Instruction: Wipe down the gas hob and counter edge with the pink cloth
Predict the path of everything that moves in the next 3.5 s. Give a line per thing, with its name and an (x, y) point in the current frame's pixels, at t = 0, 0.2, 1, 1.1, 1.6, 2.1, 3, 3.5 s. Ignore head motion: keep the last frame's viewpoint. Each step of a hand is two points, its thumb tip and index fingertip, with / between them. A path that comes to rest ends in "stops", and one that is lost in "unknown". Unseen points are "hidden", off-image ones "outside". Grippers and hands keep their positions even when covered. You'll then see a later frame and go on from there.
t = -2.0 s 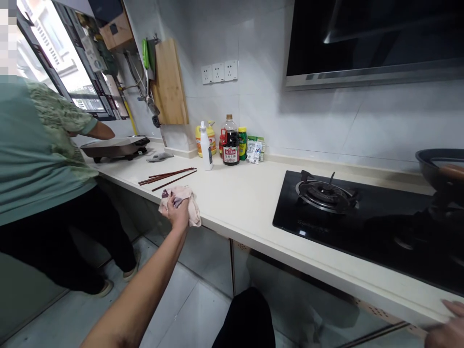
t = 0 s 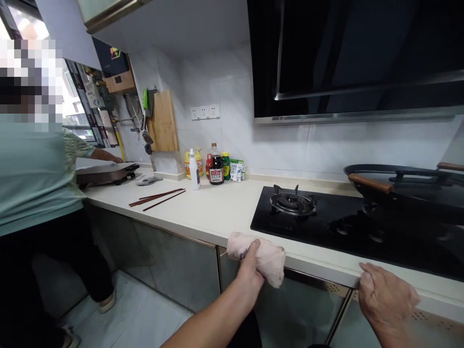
pink cloth with purple pattern: hidden (218, 242) (268, 256) (263, 253) (256, 255) (239, 248) (369, 291) (246, 267)
right hand: (367, 275)/(363, 264) (364, 274)/(361, 263) (313, 268)/(308, 258) (289, 273)/(278, 257) (261, 252)/(250, 236) (239, 239)/(233, 232) (375, 281)/(369, 266) (240, 268)/(236, 260)

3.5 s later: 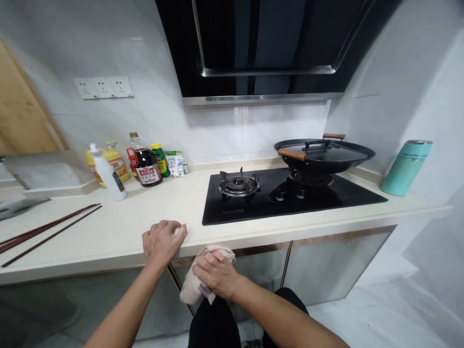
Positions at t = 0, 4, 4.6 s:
pink cloth with purple pattern: (206, 274) (289, 237) (354, 227)
right hand: (199, 278)/(192, 272) (299, 233)/(293, 227) (358, 225)/(354, 211)

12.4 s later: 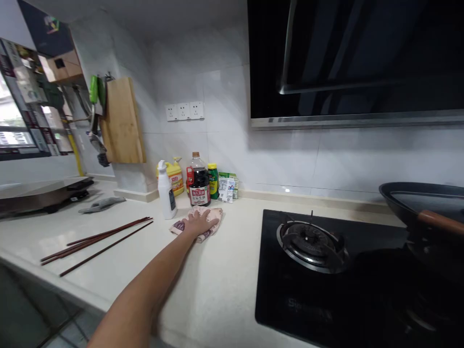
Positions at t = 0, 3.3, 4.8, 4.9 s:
pink cloth with purple pattern: (197, 224) (252, 236) (368, 306) (368, 296)
left hand: (219, 219)/(208, 210) (269, 233)/(266, 223) (438, 345)/(402, 293) (440, 338)/(400, 283)

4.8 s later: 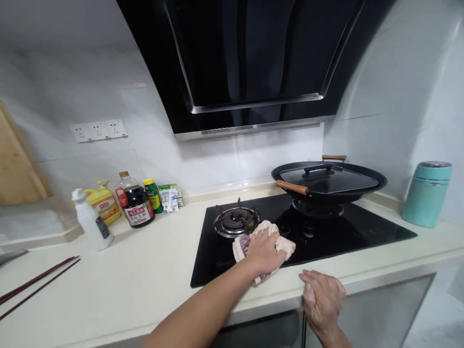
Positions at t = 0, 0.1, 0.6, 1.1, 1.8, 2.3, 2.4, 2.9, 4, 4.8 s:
pink cloth with purple pattern: (262, 249) (263, 244) (260, 265) (134, 319) (281, 293) (287, 290) (279, 297) (265, 293) (353, 236) (326, 256)
left hand: (285, 253)/(278, 234) (286, 249)/(278, 229) (279, 275)/(277, 254) (159, 304)/(164, 280) (311, 326)/(303, 286) (290, 343)/(277, 276) (252, 314)/(248, 279) (216, 272)/(217, 267) (228, 289)/(223, 267) (230, 288)/(225, 267)
right hand: (309, 284)/(300, 278) (310, 284)/(300, 278) (310, 288)/(302, 278) (310, 289)/(302, 279) (326, 295)/(313, 283) (276, 314)/(272, 277) (257, 324)/(253, 280) (247, 305)/(252, 287) (330, 231)/(327, 222) (311, 249)/(314, 243)

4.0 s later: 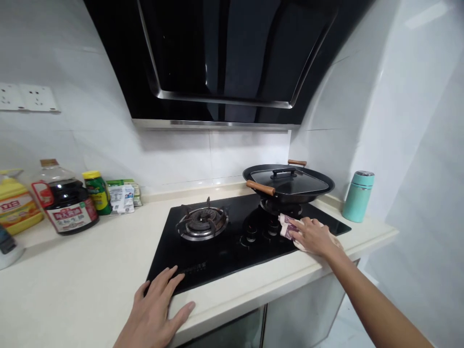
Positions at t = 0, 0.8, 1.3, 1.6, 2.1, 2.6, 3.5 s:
pink cloth with purple pattern: (308, 234) (287, 255) (305, 243) (289, 224) (265, 218) (250, 213) (225, 257)
right hand: (290, 230)/(289, 222) (274, 248)/(277, 243) (290, 243)/(288, 238) (276, 221)/(273, 220) (254, 223)/(250, 215) (239, 217)/(238, 213) (225, 284)/(214, 272)

